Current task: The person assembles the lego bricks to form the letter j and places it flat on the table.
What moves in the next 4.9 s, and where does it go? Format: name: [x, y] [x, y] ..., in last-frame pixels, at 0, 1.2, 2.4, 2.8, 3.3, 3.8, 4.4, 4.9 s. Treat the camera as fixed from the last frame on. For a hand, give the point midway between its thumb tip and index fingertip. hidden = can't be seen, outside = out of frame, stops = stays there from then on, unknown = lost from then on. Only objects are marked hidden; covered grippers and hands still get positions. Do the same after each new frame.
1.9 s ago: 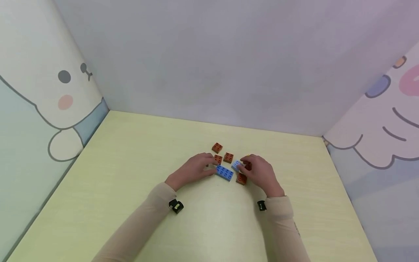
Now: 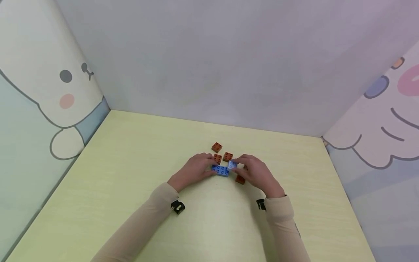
left hand: [217, 172] [217, 172] [217, 172] [217, 172] [217, 172] [220, 159] stops

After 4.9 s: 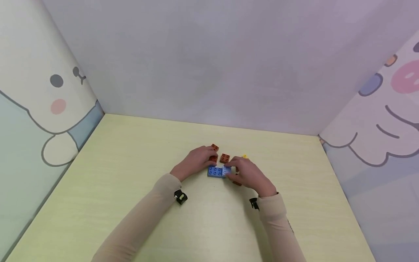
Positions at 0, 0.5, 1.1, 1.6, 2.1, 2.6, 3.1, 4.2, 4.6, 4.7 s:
brown square lego brick: [213, 159] [210, 161] [208, 167] [209, 169] [209, 169] [211, 170] hidden hidden hidden hidden
brown square lego brick: [237, 183] [237, 183] [237, 183] [237, 183] [237, 183] [237, 183] [239, 179] [238, 168] [230, 167] [229, 168]
left hand: [217, 162] [214, 165] [212, 172] [213, 173] [213, 172] [220, 172] [226, 173] stops
right hand: [225, 173] [225, 173] [225, 174] [225, 173] [225, 173] [229, 171] [239, 181] [237, 173] [230, 170] [229, 170]

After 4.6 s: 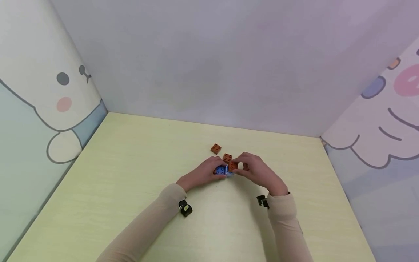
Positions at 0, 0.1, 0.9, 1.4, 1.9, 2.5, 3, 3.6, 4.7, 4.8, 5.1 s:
brown square lego brick: [247, 167] [247, 167] [247, 167] [247, 167] [247, 167] [247, 167] [249, 166] [248, 166] [243, 162] [242, 162] [238, 162]
right hand: [233, 170] [232, 170] [230, 171] [230, 172] [230, 172] [245, 169] [250, 171] [250, 171] [245, 166] [244, 166] [240, 166]

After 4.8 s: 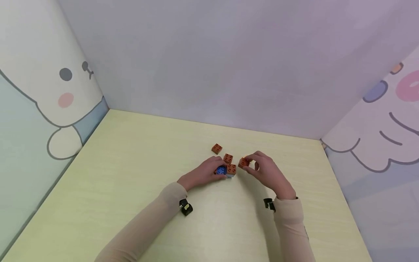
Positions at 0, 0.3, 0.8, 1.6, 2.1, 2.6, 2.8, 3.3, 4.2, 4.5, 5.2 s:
brown square lego brick: [244, 163] [240, 162] [234, 165] stops
right hand: [245, 167] [241, 167] [235, 168] [233, 169] [232, 170] [232, 170] [233, 170] [232, 168] [233, 158] stops

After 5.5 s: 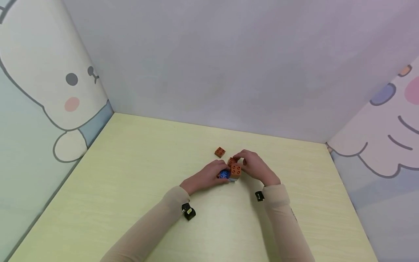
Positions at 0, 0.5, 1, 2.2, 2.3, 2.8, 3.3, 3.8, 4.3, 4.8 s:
brown square lego brick: [232, 162] [236, 158] [237, 159] [237, 168] stops

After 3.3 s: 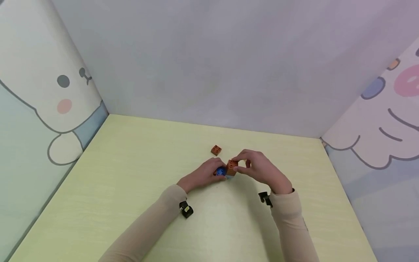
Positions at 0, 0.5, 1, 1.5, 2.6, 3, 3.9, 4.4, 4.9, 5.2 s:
right hand: [234, 168] [234, 167] [236, 158] [234, 155] [223, 151] [218, 150] [217, 152] [218, 153] [221, 153] [222, 154]

